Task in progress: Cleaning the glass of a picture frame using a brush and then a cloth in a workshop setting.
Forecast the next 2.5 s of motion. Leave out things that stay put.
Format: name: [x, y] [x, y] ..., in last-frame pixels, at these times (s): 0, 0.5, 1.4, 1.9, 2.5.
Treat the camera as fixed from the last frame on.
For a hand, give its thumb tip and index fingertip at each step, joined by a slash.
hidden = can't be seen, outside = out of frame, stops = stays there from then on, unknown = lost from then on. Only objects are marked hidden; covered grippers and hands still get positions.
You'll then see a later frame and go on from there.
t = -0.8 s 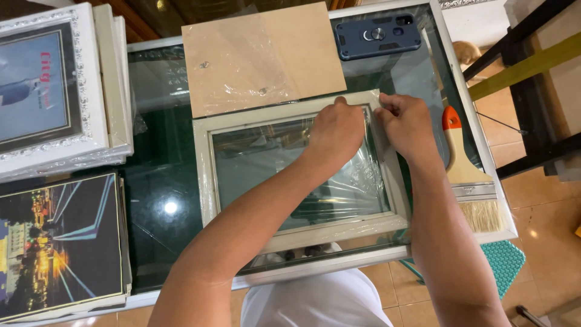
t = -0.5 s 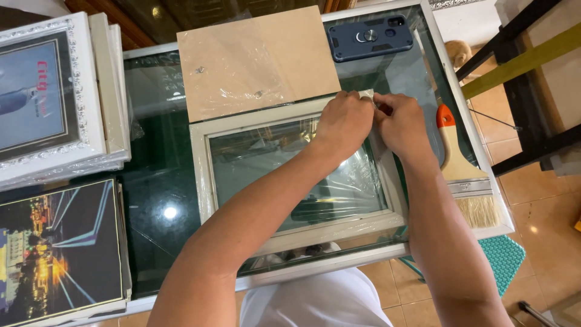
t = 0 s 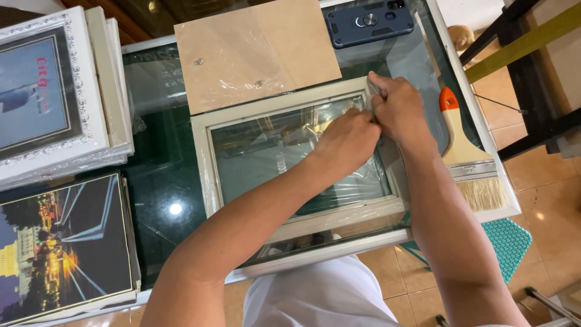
small blue cloth: hidden hidden [263, 220] [273, 196] [359, 147]
left hand: [369, 131]/[367, 135] [380, 169]/[375, 179] [247, 229]/[267, 229] [275, 193]/[269, 186] [206, 218]/[182, 190]
right hand: [374, 100]/[371, 79] [369, 100]/[382, 78] [374, 101]/[375, 90] [278, 207]/[272, 175] [362, 155]/[367, 143]

